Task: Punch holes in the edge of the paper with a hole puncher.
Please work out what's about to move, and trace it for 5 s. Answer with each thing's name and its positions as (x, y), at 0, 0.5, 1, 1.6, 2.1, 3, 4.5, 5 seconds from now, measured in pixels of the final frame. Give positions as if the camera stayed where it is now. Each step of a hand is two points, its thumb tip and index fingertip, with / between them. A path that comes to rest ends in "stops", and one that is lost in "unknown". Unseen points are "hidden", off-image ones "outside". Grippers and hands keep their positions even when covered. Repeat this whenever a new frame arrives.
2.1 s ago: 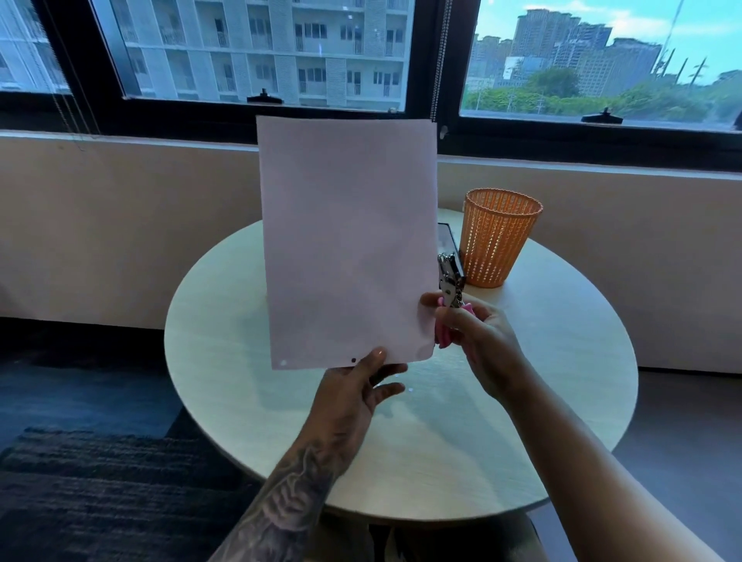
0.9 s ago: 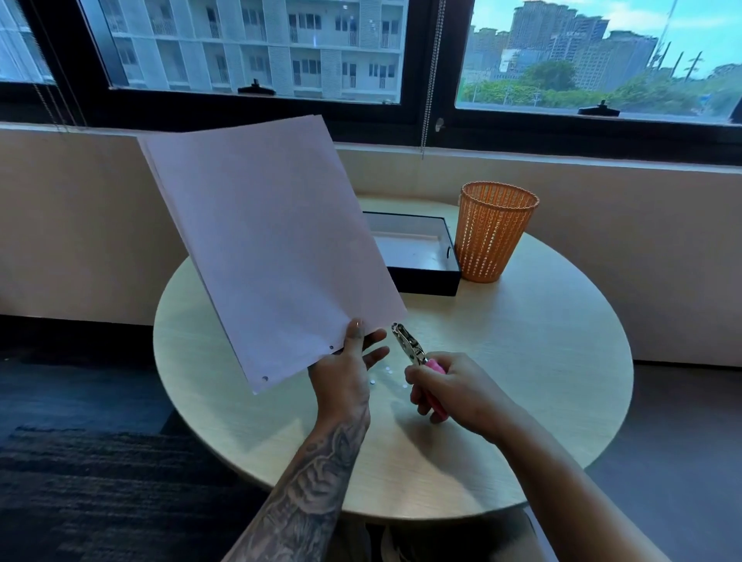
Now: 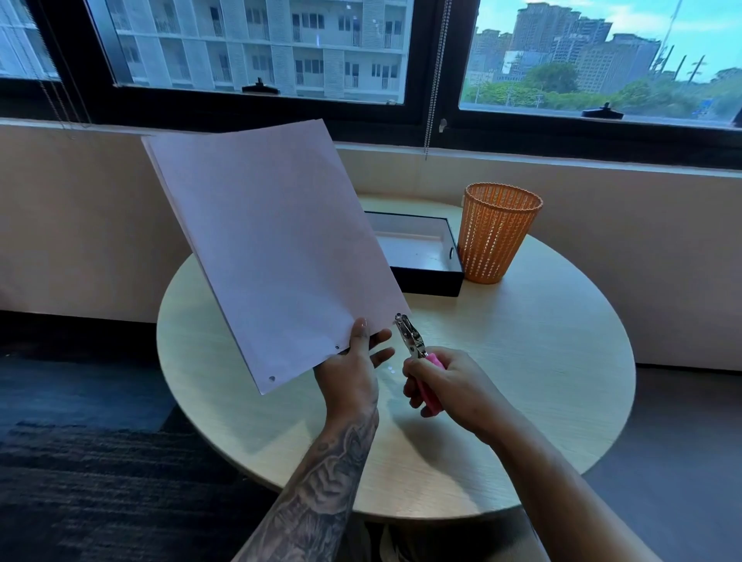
white paper sheets: (286, 248) (288, 247) (286, 247) (285, 255) (295, 252) (370, 231) (365, 238) (364, 251)
pink-handled hole puncher: (422, 359) (419, 358) (418, 357) (417, 364) (418, 363) (462, 373) stops
left hand: (361, 321)/(364, 320) (360, 319)/(361, 320) (360, 318)/(364, 319) (353, 318)/(360, 319) (360, 317)/(377, 323) (389, 331)/(395, 335) (319, 290)/(324, 288) (334, 310)/(338, 304)
right hand: (407, 364)/(406, 376) (404, 364)/(403, 377) (404, 362)/(402, 377) (403, 363)/(401, 382) (402, 362)/(400, 381) (453, 297)/(439, 299) (413, 293)/(405, 276) (420, 300)/(410, 284)

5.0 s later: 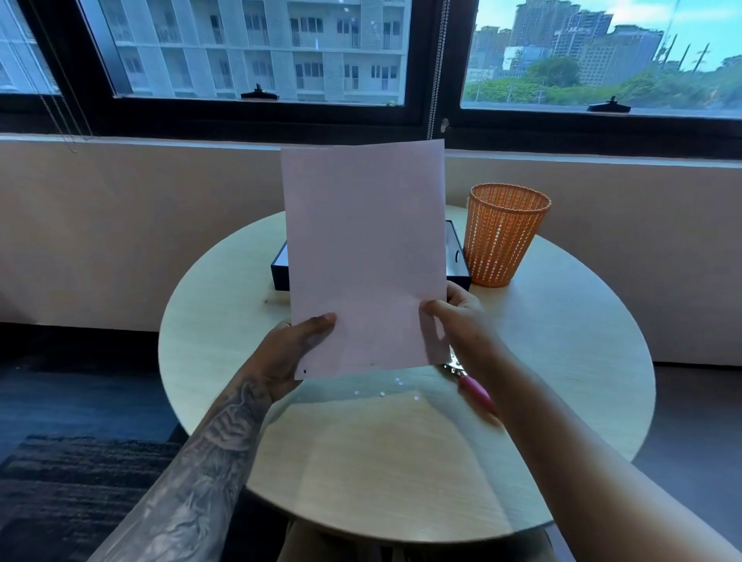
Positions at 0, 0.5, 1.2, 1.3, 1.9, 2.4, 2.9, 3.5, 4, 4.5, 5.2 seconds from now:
white paper sheets: (368, 260) (363, 267) (312, 264) (315, 267) (322, 277) (325, 279) (315, 284) (280, 320) (281, 324) (278, 317) (330, 257)
pink-handled hole puncher: (468, 385) (468, 385) (474, 353) (465, 362) (451, 367) (451, 364) (444, 374) (420, 404) (417, 405) (428, 402) (476, 379)
left hand: (338, 321)/(342, 315) (340, 330)/(333, 347) (314, 327)/(314, 336) (317, 326)/(316, 331) (324, 332)/(325, 333) (324, 332)/(326, 332) (317, 338)/(318, 339) (280, 374)/(280, 379) (281, 379)/(282, 386) (281, 377)/(284, 382) (320, 333)/(314, 337)
right hand: (427, 309)/(415, 292) (446, 305)/(436, 310) (476, 341)/(459, 355) (469, 342)/(449, 367) (453, 341)/(434, 377) (452, 338)/(436, 373) (439, 345)/(435, 386) (405, 371)/(413, 414) (400, 373)/(413, 418) (417, 371)/(423, 415) (458, 367)/(473, 349)

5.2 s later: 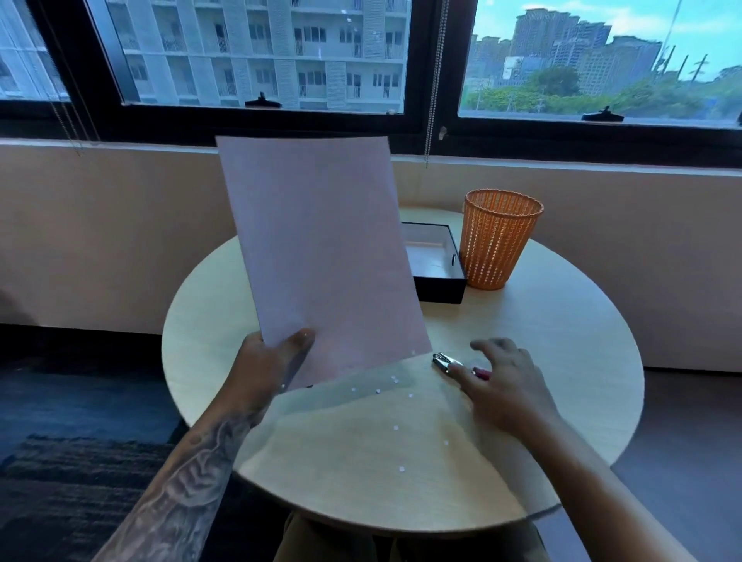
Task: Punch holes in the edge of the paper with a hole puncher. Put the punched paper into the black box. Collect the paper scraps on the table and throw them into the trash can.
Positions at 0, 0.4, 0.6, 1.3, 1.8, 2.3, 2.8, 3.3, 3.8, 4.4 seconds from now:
white paper sheets: (328, 257) (396, 212) (396, 204) (395, 238) (350, 202) (368, 204) (375, 240) (372, 259) stops
left hand: (319, 331)/(313, 335) (365, 288)/(355, 275) (344, 237)/(345, 224) (347, 269)/(349, 256) (336, 243)/(335, 238) (295, 195)/(289, 189) (326, 225)/(318, 234) (334, 258)/(321, 251) (348, 310)/(348, 296) (402, 453)/(370, 390)
right hand: (452, 365)/(467, 349) (442, 254)/(441, 238) (441, 246)/(440, 233) (435, 278)/(432, 262) (413, 271)/(420, 275) (434, 242)/(430, 238) (438, 242)/(430, 237) (423, 266)/(428, 271) (411, 336)/(402, 337) (428, 417)/(412, 402)

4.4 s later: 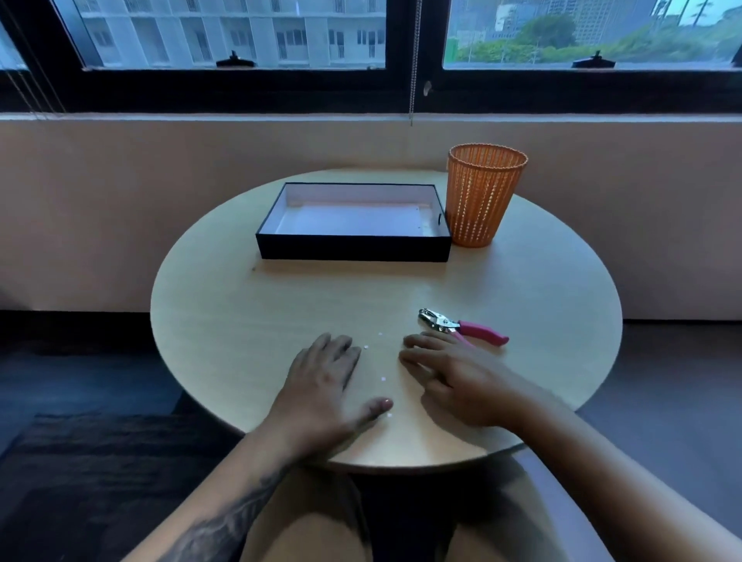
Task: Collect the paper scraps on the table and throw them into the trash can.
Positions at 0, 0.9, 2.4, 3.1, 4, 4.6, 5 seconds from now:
small paper scraps: (378, 351) (378, 351) (378, 351) (367, 359) (393, 358) stops
left hand: (389, 401)/(358, 347) (364, 338)/(371, 336) (330, 343)/(357, 335) (327, 335)/(350, 325) (387, 372)/(381, 343) (377, 344)/(375, 347) (379, 342)/(378, 343)
right hand: (414, 368)/(399, 356) (396, 337)/(380, 334) (420, 355)/(404, 346) (373, 349)/(361, 347) (417, 351)/(401, 345) (426, 365)/(409, 369) (418, 358)/(400, 351)

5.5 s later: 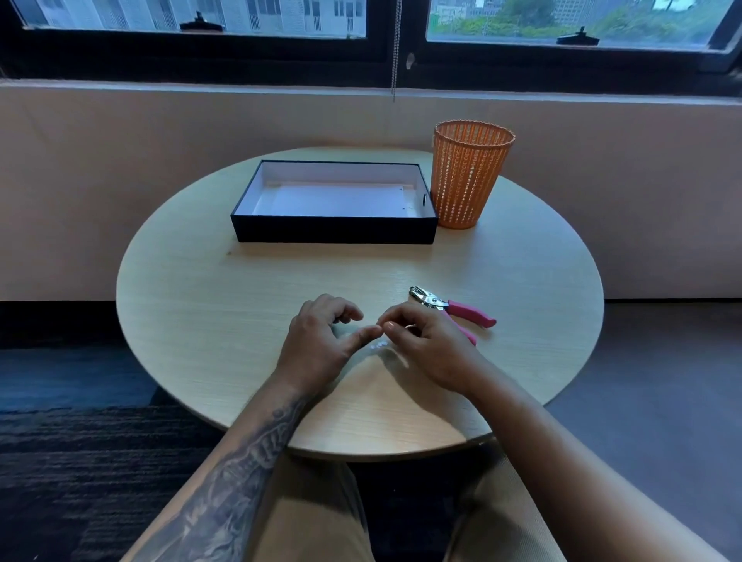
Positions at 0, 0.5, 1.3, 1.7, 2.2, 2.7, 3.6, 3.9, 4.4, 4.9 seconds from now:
small paper scraps: (380, 340) (379, 340) (368, 340) (381, 344) (381, 345) (385, 337) (493, 120) (490, 121) (484, 134) hidden
left hand: (381, 328)/(363, 318) (383, 327)/(364, 323) (339, 303)/(351, 309) (341, 303)/(352, 312) (341, 304)/(352, 313) (343, 306)/(353, 315) (450, 145)/(451, 133) (461, 147)/(466, 142) stops
right hand: (386, 325)/(378, 328) (377, 339)/(381, 336) (384, 328)/(352, 323) (400, 333)/(379, 328) (375, 336)/(389, 341) (386, 328)/(392, 337) (491, 116)/(491, 126) (486, 119)/(488, 126) (482, 130)/(480, 138) (479, 138)/(479, 139)

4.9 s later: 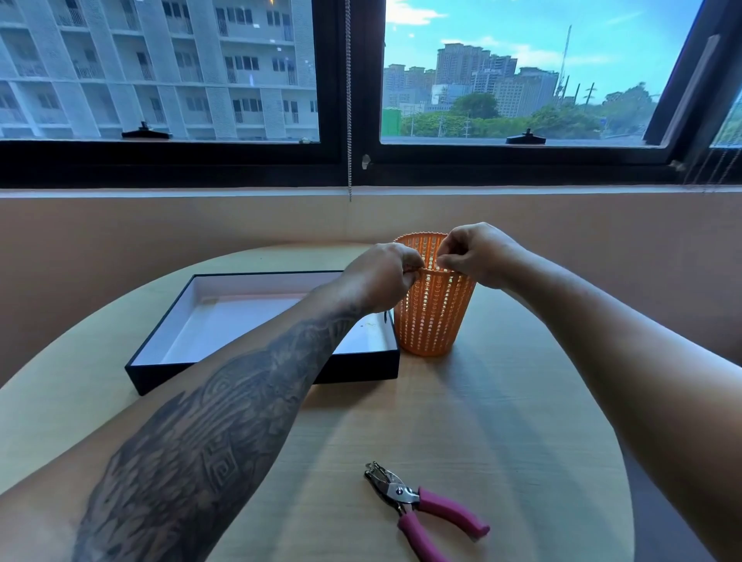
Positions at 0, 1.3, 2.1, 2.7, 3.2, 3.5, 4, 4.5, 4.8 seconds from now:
left hand: (417, 268)/(424, 261) (351, 366)/(361, 354) (273, 497)/(284, 490) stops
right hand: (439, 258)/(438, 258) (389, 343)/(378, 336) outside outside outside outside outside outside outside

